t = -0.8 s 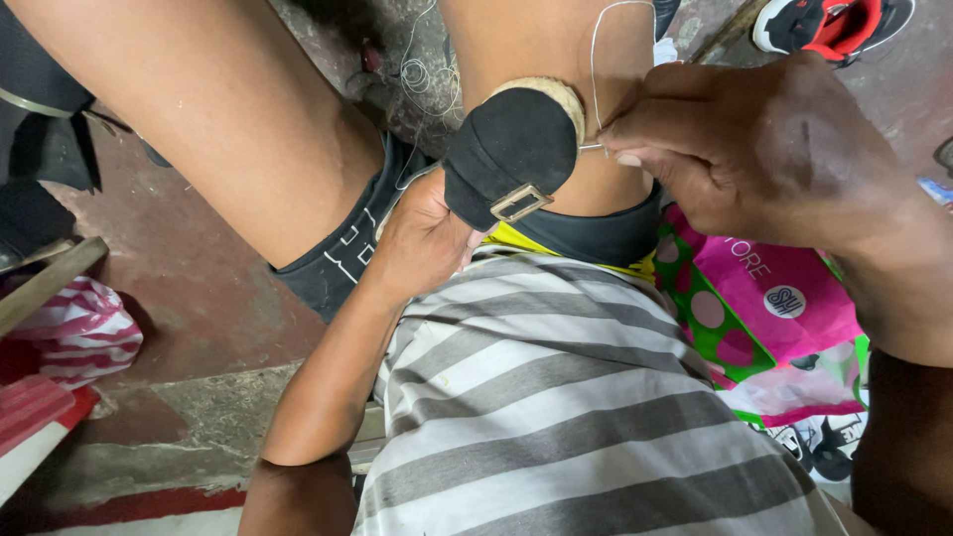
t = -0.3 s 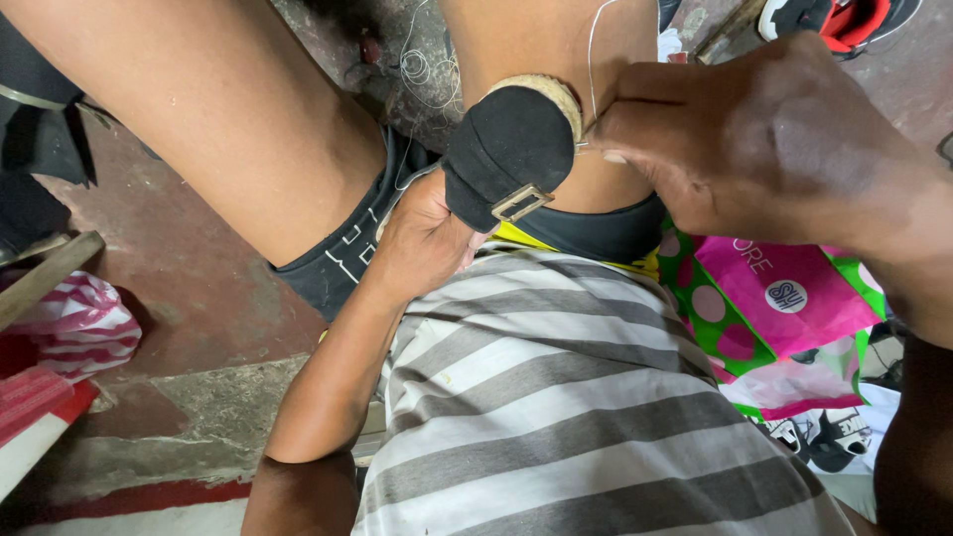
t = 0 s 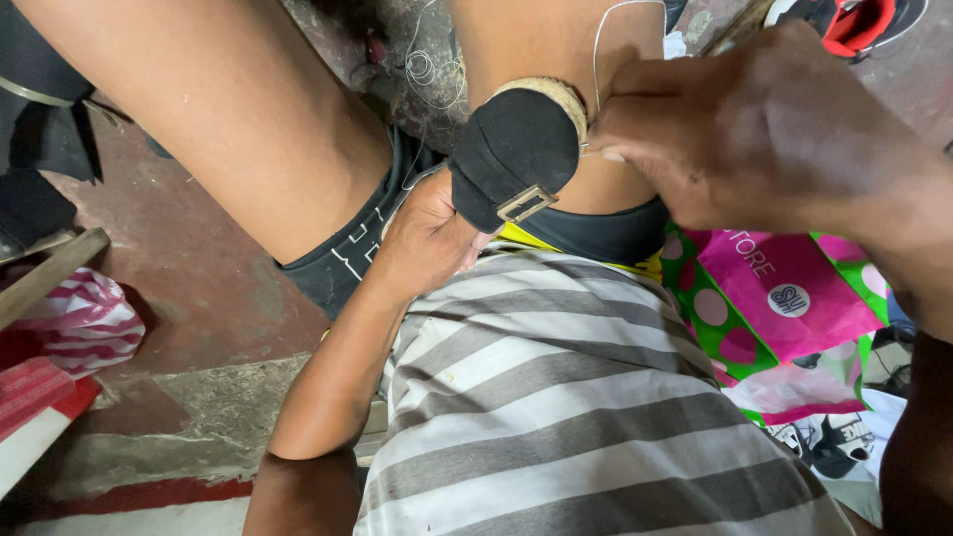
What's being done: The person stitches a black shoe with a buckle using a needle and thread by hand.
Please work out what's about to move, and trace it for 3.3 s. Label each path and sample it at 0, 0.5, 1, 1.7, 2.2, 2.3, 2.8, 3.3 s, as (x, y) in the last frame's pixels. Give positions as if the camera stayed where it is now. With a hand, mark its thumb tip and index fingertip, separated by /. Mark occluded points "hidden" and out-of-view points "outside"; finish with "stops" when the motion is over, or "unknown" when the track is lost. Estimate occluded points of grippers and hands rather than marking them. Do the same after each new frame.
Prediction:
black shoe with buckle: (517, 155) (521, 151) (521, 155) (515, 152) (506, 150) (507, 152) (504, 128) (522, 121)
stitching awl needle: (590, 146) (595, 143) (614, 139) (596, 141) (620, 132) (627, 130) (615, 157) (691, 168)
left hand: (496, 192)/(502, 208) (498, 190)/(491, 216) (497, 195)/(498, 211) (494, 193)/(506, 192) (474, 205)/(491, 204) (458, 220)/(476, 191) (580, 170)/(599, 140) (544, 186)/(543, 148)
right hand: (642, 146)/(621, 147) (630, 157)/(618, 145) (609, 167)/(675, 128) (598, 155)/(626, 125) (634, 156)/(677, 116) (645, 143)/(685, 121) (622, 173)/(651, 152) (609, 188)/(625, 165)

